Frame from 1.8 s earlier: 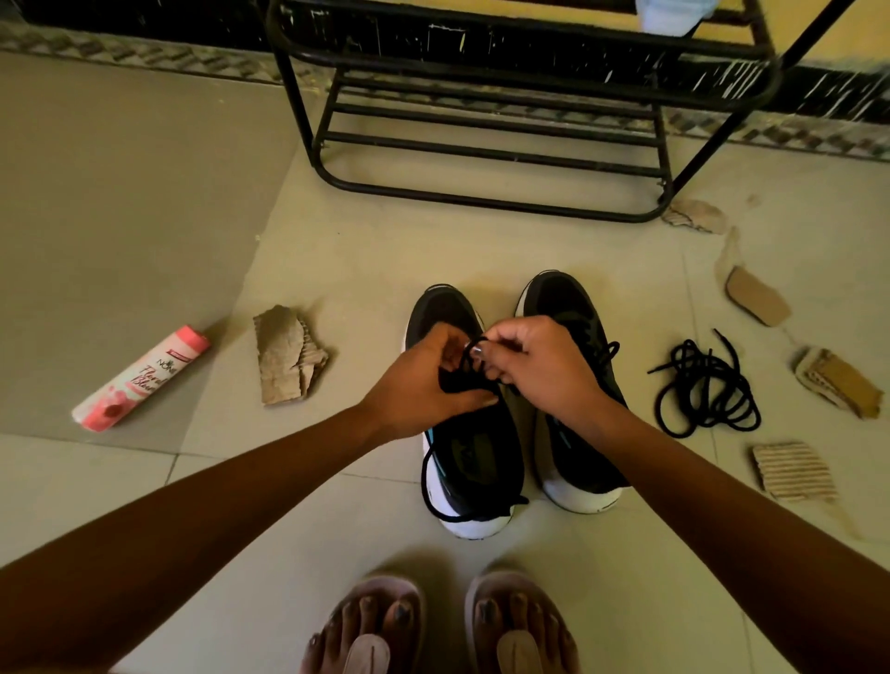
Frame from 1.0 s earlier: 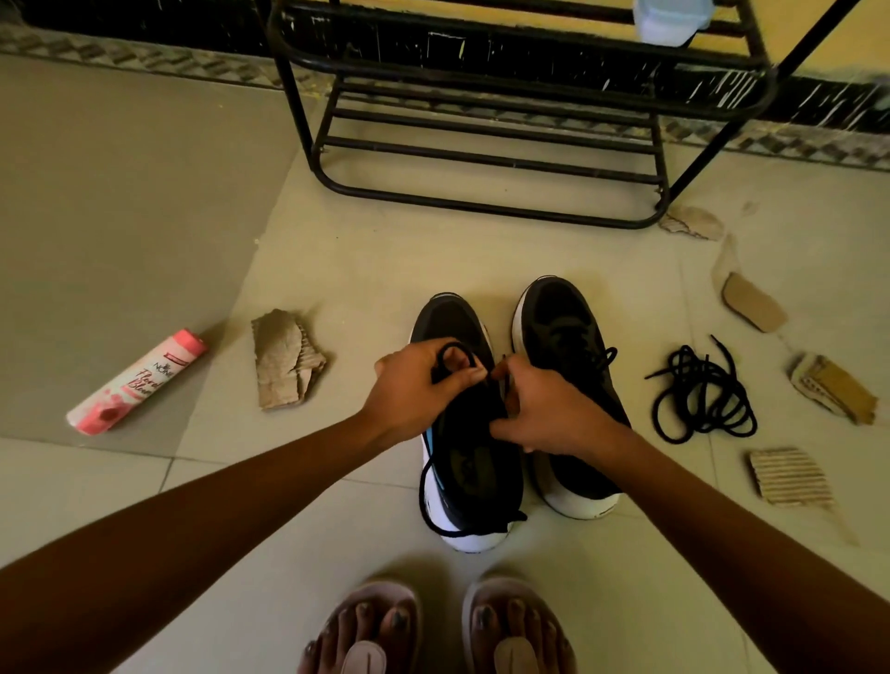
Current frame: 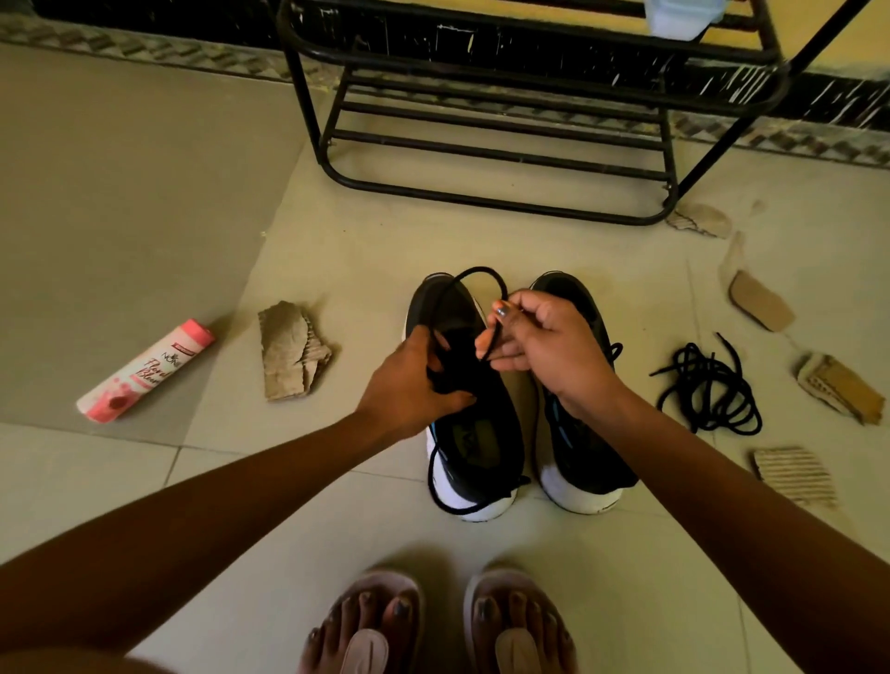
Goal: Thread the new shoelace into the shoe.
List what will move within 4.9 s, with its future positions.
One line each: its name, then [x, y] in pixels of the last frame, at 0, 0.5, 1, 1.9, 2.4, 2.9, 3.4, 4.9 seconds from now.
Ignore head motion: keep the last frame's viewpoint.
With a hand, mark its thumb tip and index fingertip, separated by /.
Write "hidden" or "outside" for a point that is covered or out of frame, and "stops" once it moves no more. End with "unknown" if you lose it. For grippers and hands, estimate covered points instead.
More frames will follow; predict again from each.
black shoelace: [470, 345] [469, 339] [481, 347] [480, 346] [487, 342] [486, 345] [490, 351] [458, 381]
left hand: [478, 398]/[446, 349] [481, 403]/[457, 367] [472, 396]/[443, 384] [498, 396]/[488, 385] [504, 385]/[487, 378] [504, 393]/[483, 382] [496, 401]/[474, 379] [298, 340]/[305, 339]
right hand: [496, 305]/[483, 321] [519, 242]/[507, 252] [650, 227]/[640, 230] [570, 287]/[568, 264] [505, 362]/[508, 346] [510, 378]/[520, 359] [504, 373]/[524, 356] [486, 411]/[504, 373]

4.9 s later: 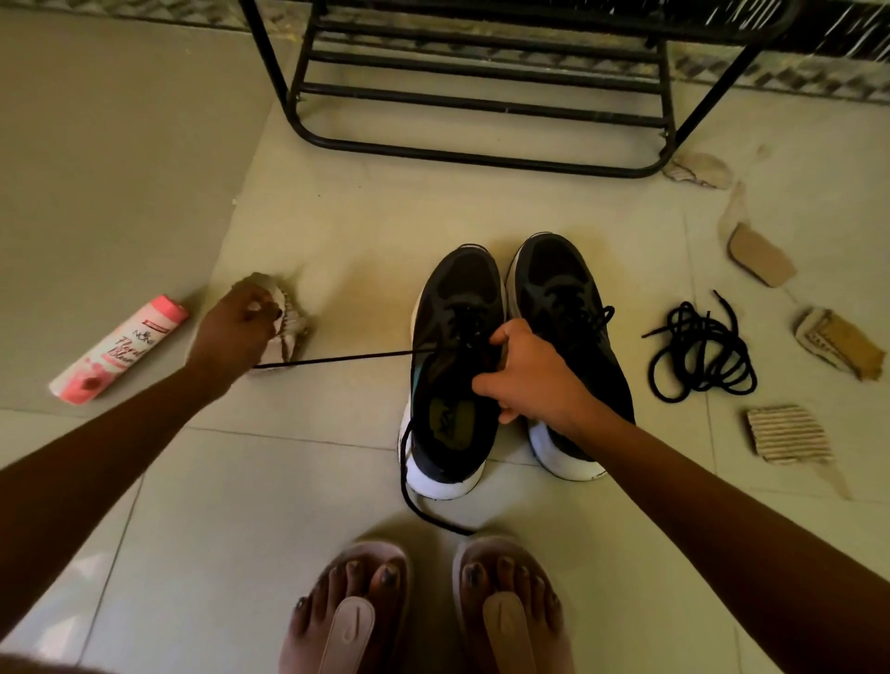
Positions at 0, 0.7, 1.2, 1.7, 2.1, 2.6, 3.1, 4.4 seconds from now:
black shoelace: [442, 349] [440, 344] [460, 344] [455, 341] [455, 317] [447, 301] [458, 313] [450, 344]
left hand: [272, 312]/[279, 311] [424, 433]/[422, 446] [432, 420]/[408, 389] [450, 299]/[437, 331] [442, 174]/[468, 206] [385, 181]/[405, 182] [439, 290]/[446, 229] [430, 338]/[440, 332]
right hand: [469, 379]/[487, 339] [454, 365]/[463, 310] [474, 339]/[475, 343] [487, 423]/[499, 421] [508, 390]/[475, 358] [458, 319]/[456, 332] [456, 301]/[470, 273] [434, 369]/[433, 353]

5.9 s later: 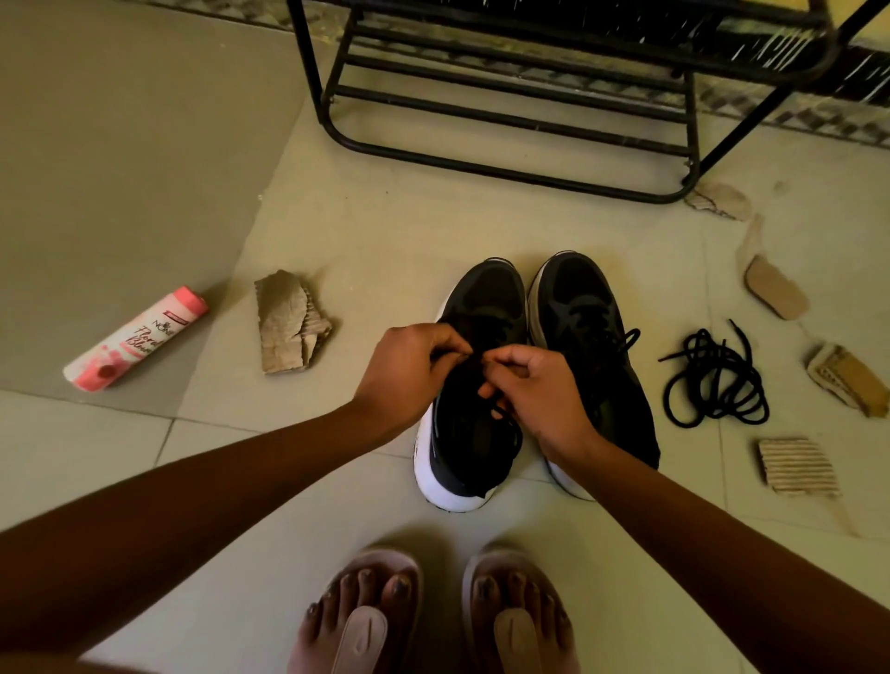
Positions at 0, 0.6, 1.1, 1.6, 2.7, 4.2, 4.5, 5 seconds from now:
black shoelace: [477, 357] [497, 338] [519, 331] [549, 322] [504, 328] [497, 310] [480, 325] [475, 338]
left hand: [459, 348]/[470, 345] [453, 385]/[431, 392] [453, 380]/[434, 394] [552, 314]/[566, 328] [418, 287]/[373, 273] [447, 276]/[462, 264] [453, 313]/[451, 273] [469, 338]/[473, 329]
right hand: [483, 360]/[470, 360] [628, 294]/[614, 308] unknown

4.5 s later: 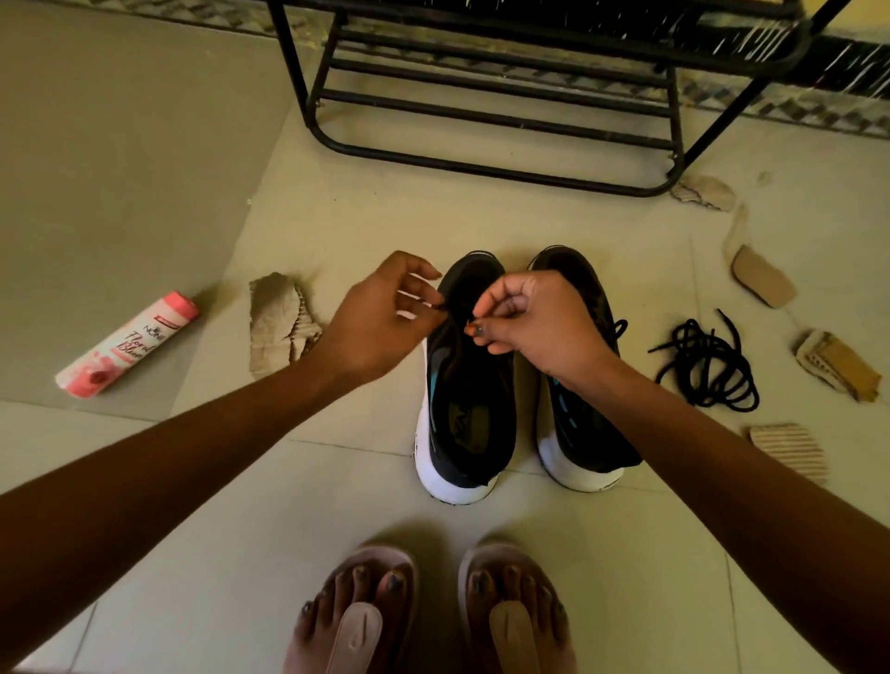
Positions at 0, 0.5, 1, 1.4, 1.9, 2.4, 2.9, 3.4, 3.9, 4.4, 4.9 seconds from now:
black shoelace: [466, 320] [461, 333] [460, 341] [464, 347] [470, 348] [471, 348] [470, 352] [469, 352] [472, 348] [473, 348] [488, 353]
left hand: [439, 309]/[435, 269] [455, 333]/[460, 325] [441, 338]/[449, 332] [446, 355]/[453, 353] [443, 361]/[448, 366] [451, 355]/[454, 355] [458, 366]/[465, 360] [455, 361]/[461, 357] [464, 388]/[469, 344] [456, 392]/[439, 366] [451, 390]/[435, 392]
right hand: [469, 327]/[474, 315] [460, 331]/[491, 320] [447, 370]/[490, 349] [454, 375]/[493, 360] [452, 378]/[492, 363] [453, 378]/[493, 362] [478, 367]/[495, 349] [471, 361]/[496, 351] [480, 368]/[504, 349] [496, 376]/[513, 359] [729, 325]/[769, 299]

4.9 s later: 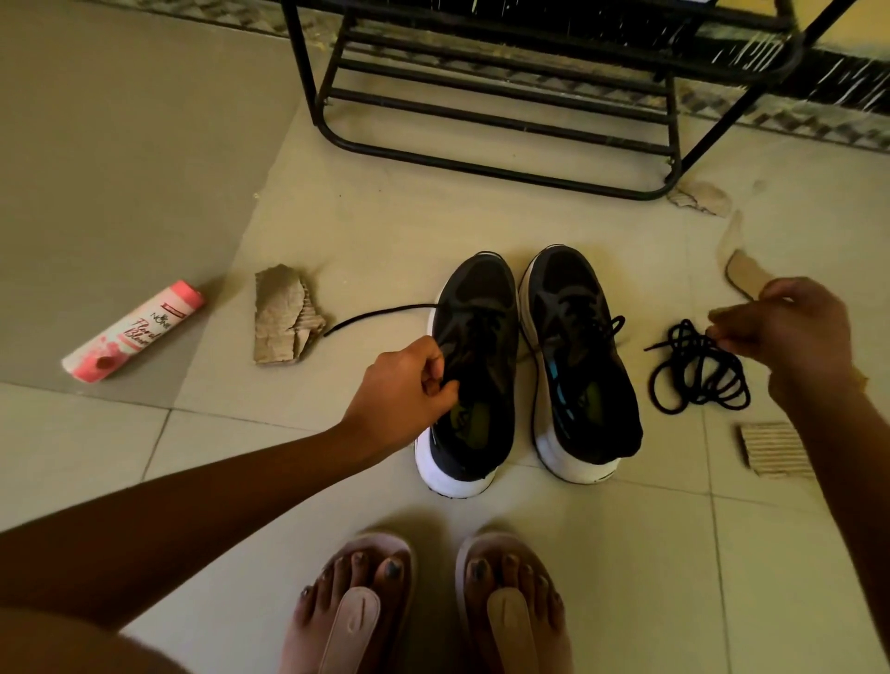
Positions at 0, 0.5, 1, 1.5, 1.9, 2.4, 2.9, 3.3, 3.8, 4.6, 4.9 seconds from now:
black shoelace: [489, 347] [471, 351] [479, 351] [479, 350] [483, 344] [484, 296] [491, 307] [506, 317] [503, 336] [505, 345] [503, 347]
left hand: [454, 381]/[439, 382] [454, 382]/[439, 386] [449, 379]/[436, 388] [457, 315]/[471, 285] [485, 296]/[463, 322] [498, 148]/[519, 175] [496, 206]/[522, 230] [491, 320]/[484, 328] [489, 373]/[491, 363] [486, 370]/[492, 354] [483, 370]/[489, 354]
right hand: [724, 322]/[763, 298] [473, 374]/[482, 351] [519, 422]/[536, 392] [490, 399]/[516, 389] [493, 395]/[509, 393] [480, 325]/[483, 299] [495, 327]/[485, 314] [534, 332]/[533, 313] [519, 348]/[528, 335] [524, 357]/[531, 351] [514, 357]/[523, 352]

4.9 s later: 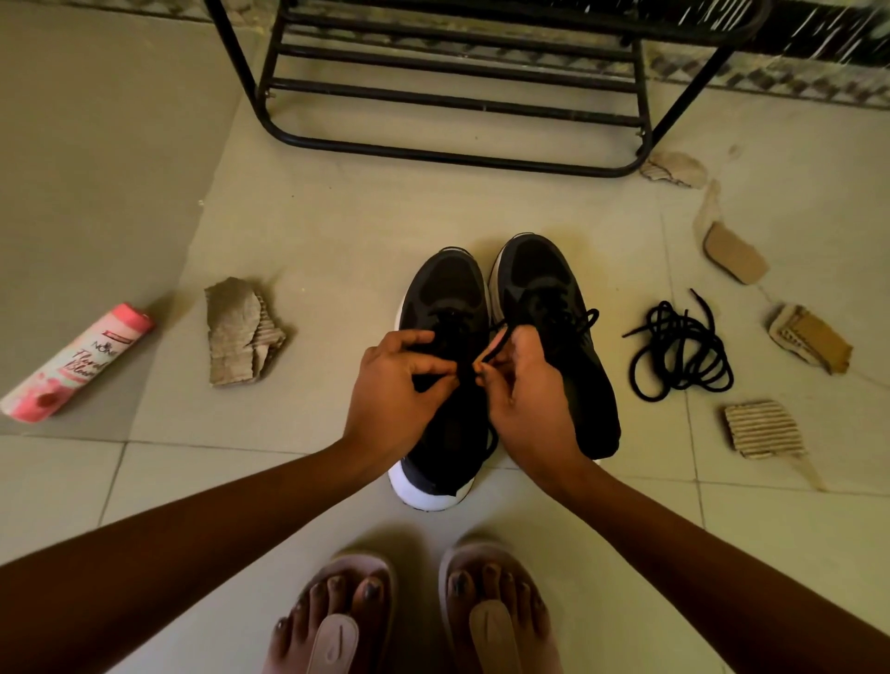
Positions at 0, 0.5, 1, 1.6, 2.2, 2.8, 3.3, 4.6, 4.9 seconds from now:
black sneaker with white sole: [442, 378] [437, 381] [432, 374] [429, 376] [420, 379] stops
black shoelace: [469, 350] [457, 358] [442, 353] [422, 374] [440, 367] [437, 376] [452, 366] [419, 347] [427, 353]
left hand: [451, 375]/[456, 358] [444, 379]/[444, 374] [381, 344]/[375, 347] [328, 469]/[327, 472] [439, 381]/[413, 351] [447, 323]/[452, 353] [453, 389]/[451, 370] [368, 257]/[352, 244] [408, 373]/[413, 344]
right hand: [481, 360]/[489, 355] [448, 398]/[472, 344] [455, 392]/[489, 338] [456, 393]/[478, 353] [448, 413]/[456, 410] [434, 405]/[435, 417] [458, 364]/[456, 382] [479, 401]/[495, 414] [473, 363]/[473, 364]

